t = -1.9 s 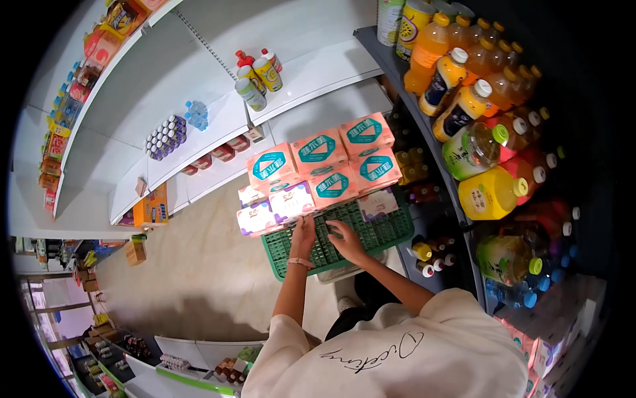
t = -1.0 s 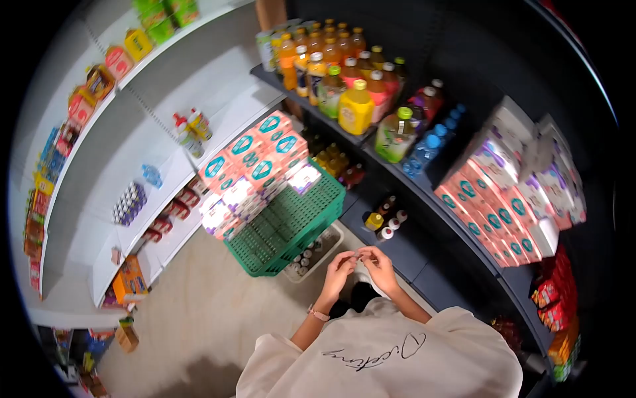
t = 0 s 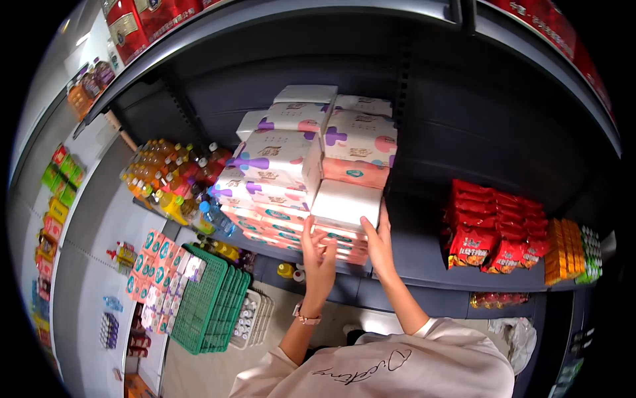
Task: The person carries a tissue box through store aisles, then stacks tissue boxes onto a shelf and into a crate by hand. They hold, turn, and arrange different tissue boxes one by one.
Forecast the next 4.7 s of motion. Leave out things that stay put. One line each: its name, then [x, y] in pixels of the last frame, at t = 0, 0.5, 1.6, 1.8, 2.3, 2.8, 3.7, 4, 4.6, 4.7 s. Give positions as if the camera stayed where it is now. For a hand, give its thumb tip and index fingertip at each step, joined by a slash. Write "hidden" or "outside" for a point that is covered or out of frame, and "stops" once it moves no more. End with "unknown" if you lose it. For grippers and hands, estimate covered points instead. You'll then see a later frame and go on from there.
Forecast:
plain white tissue pack: [347, 205] [339, 243] outside [140, 381] [139, 333] [153, 282] [156, 273] stops
left hand: [333, 243]/[311, 219] [306, 276]/[303, 257] outside [142, 392]/[145, 392] [133, 342]/[137, 342] [137, 302]/[141, 300] [151, 326]/[155, 327] [180, 349]/[186, 349] [242, 395]/[250, 395] [251, 386]/[259, 386]
right hand: [365, 220]/[381, 200] [354, 264]/[376, 241] [158, 388]/[157, 382] [132, 371]/[132, 365] [135, 336]/[144, 330] [150, 284]/[156, 283] [152, 289]/[162, 287] [191, 370]/[196, 364] outside outside

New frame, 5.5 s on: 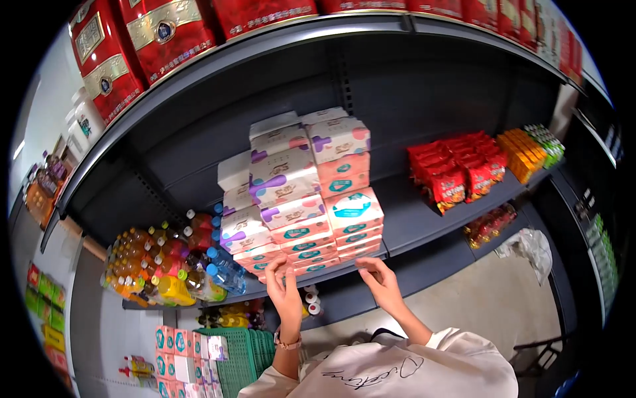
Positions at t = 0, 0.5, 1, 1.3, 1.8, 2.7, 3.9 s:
white and purple tissue pack: [283, 176] [284, 183] [318, 342] outside outside hidden hidden
left hand: [290, 269]/[284, 258] [277, 202]/[250, 198] [353, 388]/outside outside unknown
right hand: [363, 271]/[360, 260] [317, 203]/[320, 169] [313, 316]/[290, 276] outside unknown

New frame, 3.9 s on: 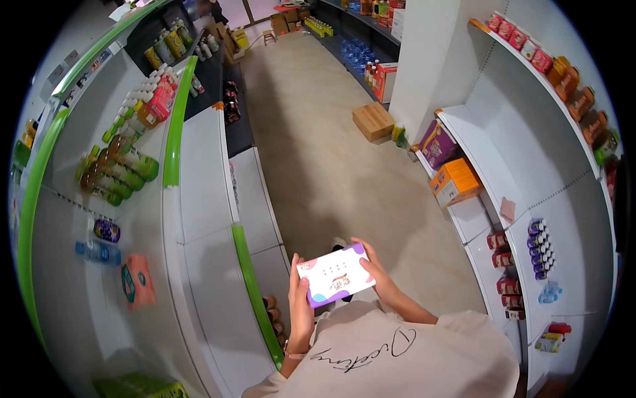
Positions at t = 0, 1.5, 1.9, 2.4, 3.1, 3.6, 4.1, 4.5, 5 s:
white and purple tissue pack: [336, 275] [254, 43] [249, 41] [251, 23] [235, 13] [238, 14] [246, 1] [255, 2] outside
left hand: [303, 277]/[297, 256] [243, 49]/[242, 51] [239, 45]/[239, 48] [244, 27]/[243, 30] [229, 16]/[230, 18] [233, 16]/[233, 19] [241, 3]/[241, 4] [251, 3]/[252, 5] outside
right hand: [362, 257]/[353, 240] [265, 40]/[268, 42] [258, 37]/[259, 40] [259, 20]/[260, 23] [241, 10]/[243, 12] [244, 12]/[245, 15] [251, 0]/[252, 2] [260, 0]/[262, 2] outside

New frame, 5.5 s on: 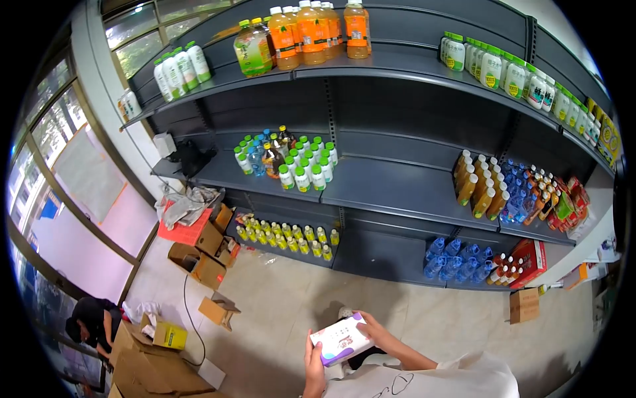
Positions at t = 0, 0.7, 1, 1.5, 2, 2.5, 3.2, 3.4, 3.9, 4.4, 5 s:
white and purple tissue pack: [342, 339] [355, 228] [383, 232] [390, 251] [452, 287] [501, 316] [575, 299] [569, 307] hidden [595, 318] hidden
left hand: [318, 343]/[313, 330] [338, 217]/[338, 209] [373, 217]/[379, 211] [389, 236]/[402, 234] [457, 268]/[466, 267] [507, 299]/[511, 297] [578, 286]/[578, 286] [575, 294]/[573, 295] unknown
right hand: [357, 324]/[353, 312] [371, 227]/[379, 217] [395, 237]/[410, 235] [391, 261]/[411, 272] [454, 303]/[466, 313] [504, 332]/[508, 338] [577, 309]/[577, 318] [573, 315]/[569, 325] unknown

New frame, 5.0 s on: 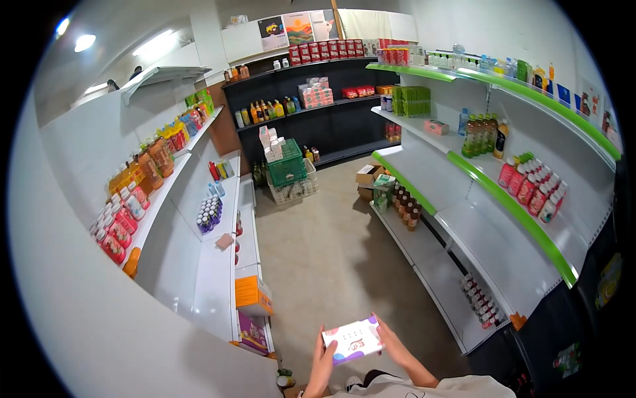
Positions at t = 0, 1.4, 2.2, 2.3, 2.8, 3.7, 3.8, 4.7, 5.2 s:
white and purple tissue pack: [353, 340] [321, 189] [299, 174] [294, 166] [286, 162] [267, 153] [268, 155] [268, 145] hidden
left hand: [335, 343]/[324, 329] [307, 162]/[303, 164] [287, 152]/[286, 156] [283, 143]/[283, 148] [279, 143]/[280, 148] [263, 141]/[264, 144] [264, 144]/[264, 145] [274, 127]/[272, 126] [306, 90]/[311, 90]
right hand: [376, 329]/[374, 315] [324, 159]/[326, 160] [296, 143]/[298, 146] [292, 137]/[295, 139] [281, 136]/[286, 139] [266, 136]/[268, 140] [267, 137]/[269, 142] [316, 130]/[316, 133] [332, 123]/[332, 126]

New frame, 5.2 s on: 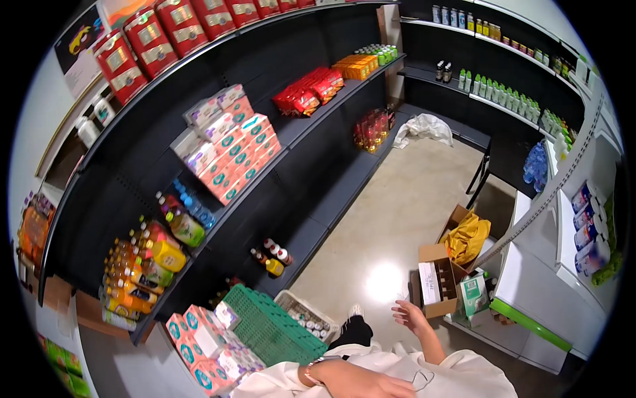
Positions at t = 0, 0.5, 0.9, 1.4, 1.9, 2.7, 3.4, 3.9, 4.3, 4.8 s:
pink and teal tissue pack: [257, 127] [257, 127] [257, 127] [257, 127] [248, 119] [274, 209] [281, 345] [239, 370] [223, 366] [220, 367]
left hand: outside [332, 213]/[349, 212] [299, 125]/[304, 123] [261, 133]/[248, 131] [263, 135]/[245, 141] [324, 241]/[315, 248] [294, 351]/[290, 354] [244, 380]/[244, 378] [232, 380]/[236, 378] outside
right hand: [403, 304]/[396, 303] [372, 198]/[368, 201] [321, 151]/[317, 154] [271, 118]/[271, 117] [258, 111]/[256, 110] [269, 179]/[259, 189] [260, 324]/[263, 328] [236, 355]/[243, 358] [227, 366]/[234, 367] [231, 361]/[238, 362]

